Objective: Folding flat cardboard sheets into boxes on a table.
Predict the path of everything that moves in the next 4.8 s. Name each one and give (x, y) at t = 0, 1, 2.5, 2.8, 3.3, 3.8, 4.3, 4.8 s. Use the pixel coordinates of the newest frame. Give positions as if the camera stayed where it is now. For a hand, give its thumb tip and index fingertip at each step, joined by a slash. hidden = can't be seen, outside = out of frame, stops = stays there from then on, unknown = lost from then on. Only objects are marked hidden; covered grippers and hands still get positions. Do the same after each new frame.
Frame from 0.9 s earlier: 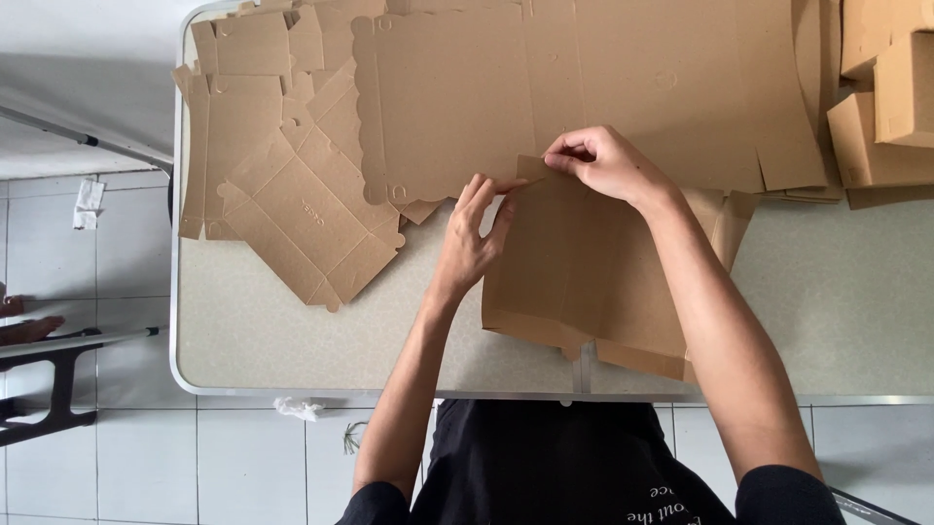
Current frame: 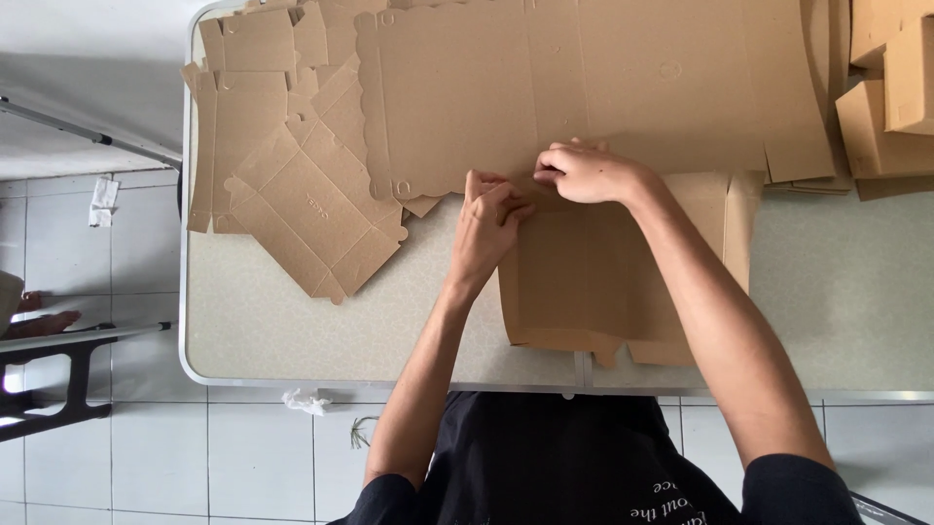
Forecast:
partly folded brown cardboard box blank: (620, 265) (617, 278) (604, 270) (606, 271) (603, 267) (600, 264) (589, 266) (583, 267)
left hand: (527, 208)/(521, 206) (544, 220)/(534, 219) (540, 188)/(528, 193) (548, 194)/(527, 200) (539, 190)/(528, 195) (525, 185)/(519, 181) (513, 193)/(505, 172) (503, 188)/(504, 185)
right hand: (550, 173)/(550, 188) (540, 191)/(552, 199) (542, 165)/(548, 177) (544, 168)/(549, 178) (540, 173)/(544, 180) (543, 177)/(542, 178) (538, 183)/(535, 184) (528, 186)/(523, 184)

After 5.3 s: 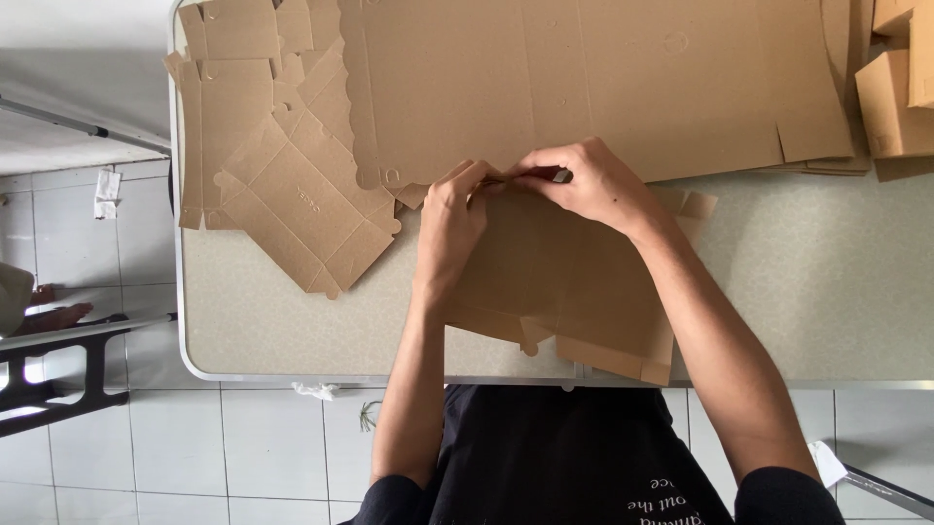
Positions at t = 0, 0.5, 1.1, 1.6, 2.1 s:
left hand: (490, 184)/(499, 186) (487, 193)/(492, 193) (503, 189)/(478, 157) (486, 191)/(472, 183) (480, 188)/(477, 188)
right hand: (517, 184)/(506, 177) (518, 187)/(508, 180) (532, 172)/(517, 167) (505, 187)/(499, 184) (505, 185)/(502, 184)

